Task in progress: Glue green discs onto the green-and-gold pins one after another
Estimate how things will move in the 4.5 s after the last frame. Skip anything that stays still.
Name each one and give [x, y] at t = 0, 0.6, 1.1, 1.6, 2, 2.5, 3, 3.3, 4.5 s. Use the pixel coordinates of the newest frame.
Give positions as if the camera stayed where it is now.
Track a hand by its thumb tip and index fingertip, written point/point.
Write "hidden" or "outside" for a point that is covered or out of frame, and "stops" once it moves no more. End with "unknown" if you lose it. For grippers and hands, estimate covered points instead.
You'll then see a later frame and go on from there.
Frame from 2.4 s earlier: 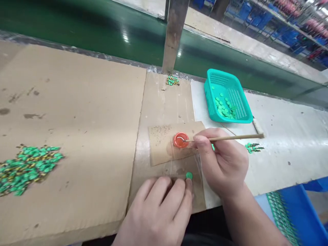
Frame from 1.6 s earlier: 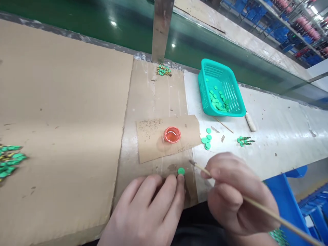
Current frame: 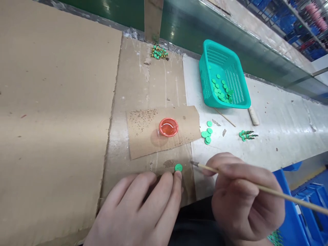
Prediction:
wooden glue stick with metal tip: hidden [231, 124] [228, 124] [251, 211] [250, 207] [240, 208] [264, 201] [254, 199] [271, 204]

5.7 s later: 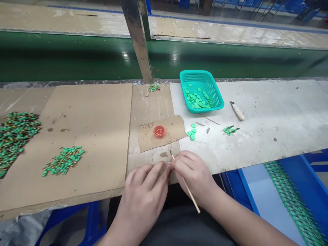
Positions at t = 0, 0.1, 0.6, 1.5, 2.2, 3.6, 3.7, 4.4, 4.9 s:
wooden glue stick with metal tip: [184, 182] [183, 186] [190, 168] [194, 169] [194, 168] [193, 178] [193, 178] [206, 209] [202, 205]
green disc: [169, 163] [169, 162] [171, 160] [178, 159] [175, 158] [175, 164] [175, 164] [175, 162] [175, 160]
green-and-gold pin: hidden hidden hidden hidden hidden [23, 113] [21, 113] [152, 188] [168, 204]
left hand: [164, 176]/[170, 166] [164, 178]/[169, 168] [164, 179]/[171, 168] [172, 158]/[176, 162] [165, 160]/[170, 165] [34, 114]/[27, 112] [26, 109]/[19, 107] [148, 192]/[142, 185] [162, 202]/[164, 203]
right hand: [173, 165]/[170, 175] [171, 169]/[167, 178] [179, 163]/[174, 163] [182, 161]/[181, 163] [183, 160]/[183, 161] [178, 168]/[178, 169] [178, 168]/[178, 170] [173, 195]/[169, 196] [173, 199]/[173, 206]

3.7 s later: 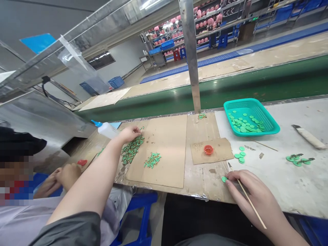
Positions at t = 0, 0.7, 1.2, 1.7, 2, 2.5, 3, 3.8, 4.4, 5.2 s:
wooden glue stick with metal tip: [245, 194] [259, 211] [257, 215] [254, 165] [256, 170] [260, 170] [260, 170] [258, 170] [245, 155] [250, 156]
green-and-gold pin: [141, 131] [211, 179] [222, 199] [225, 171] [227, 172] [227, 172] [228, 172] [229, 173] stops
left hand: [144, 129]/[141, 128] [210, 178]/[204, 176] [218, 194]/[219, 197] [223, 170]/[225, 172] [224, 171]/[226, 172] [226, 172]/[226, 172] [226, 172]/[227, 172] [226, 175]/[232, 174] stops
right hand: [229, 180]/[229, 182] [227, 189]/[224, 189] [227, 199]/[227, 203] [250, 168]/[256, 162] [247, 173]/[244, 169] [249, 173]/[245, 171] [250, 173]/[248, 172] [250, 177]/[243, 175] [237, 171]/[236, 175] [237, 170]/[241, 178]

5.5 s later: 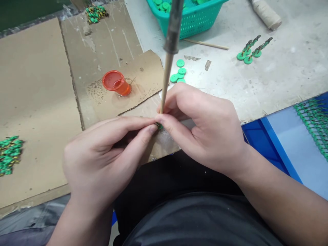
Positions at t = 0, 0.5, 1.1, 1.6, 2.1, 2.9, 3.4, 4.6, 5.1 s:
wooden glue stick with metal tip: [169, 63] [185, 62] [170, 59] [180, 59] [190, 75] [186, 88] [226, 50] [170, 100] [197, 72]
left hand: [151, 127]/[157, 121] [151, 127]/[157, 122] [152, 126]/[159, 122] [151, 125]/[158, 123] [150, 126]/[159, 124] [148, 127]/[159, 125] [148, 125]/[156, 125] stops
right hand: [159, 115]/[164, 126] [162, 115]/[165, 124] [162, 115]/[165, 126] [161, 112]/[171, 126] [158, 120]/[165, 131] [157, 122]/[160, 134] [169, 109]/[176, 120] [154, 125]/[162, 139] [158, 121]/[166, 133]

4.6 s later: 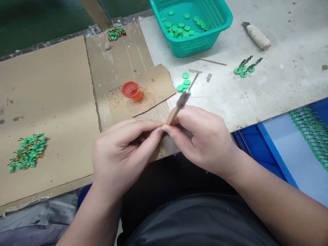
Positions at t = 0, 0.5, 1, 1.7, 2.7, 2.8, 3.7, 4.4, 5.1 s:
wooden glue stick with metal tip: [179, 107] [201, 86] [202, 81] [198, 93] [194, 103] [188, 102] [227, 85] [220, 94] [216, 98]
left hand: [158, 127]/[166, 128] [158, 127]/[165, 129] [158, 133]/[165, 127] [158, 133]/[166, 133] [158, 132]/[164, 134] [158, 132]/[165, 134] [164, 131]/[164, 128] unknown
right hand: [165, 127]/[172, 138] [169, 123]/[175, 133] [170, 121]/[177, 133] [165, 126]/[170, 138] [164, 127]/[171, 140] [164, 127]/[171, 140] [195, 111]/[199, 118] [195, 108]/[196, 122] [196, 111]/[195, 125]

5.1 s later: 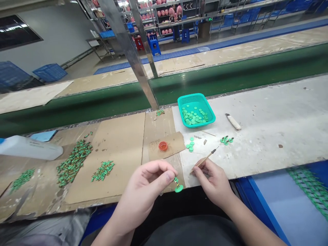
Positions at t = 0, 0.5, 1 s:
wooden glue stick with metal tip: [204, 160] [205, 161] [240, 187]
green disc: [179, 189] [192, 183] [225, 143]
green-and-gold pin: [176, 180] [189, 178] [224, 140]
left hand: [176, 172]/[174, 179] [190, 167]/[183, 179] [225, 139]/[222, 144]
right hand: [194, 166]/[194, 172] [196, 167]/[196, 173] [231, 190]/[230, 197]

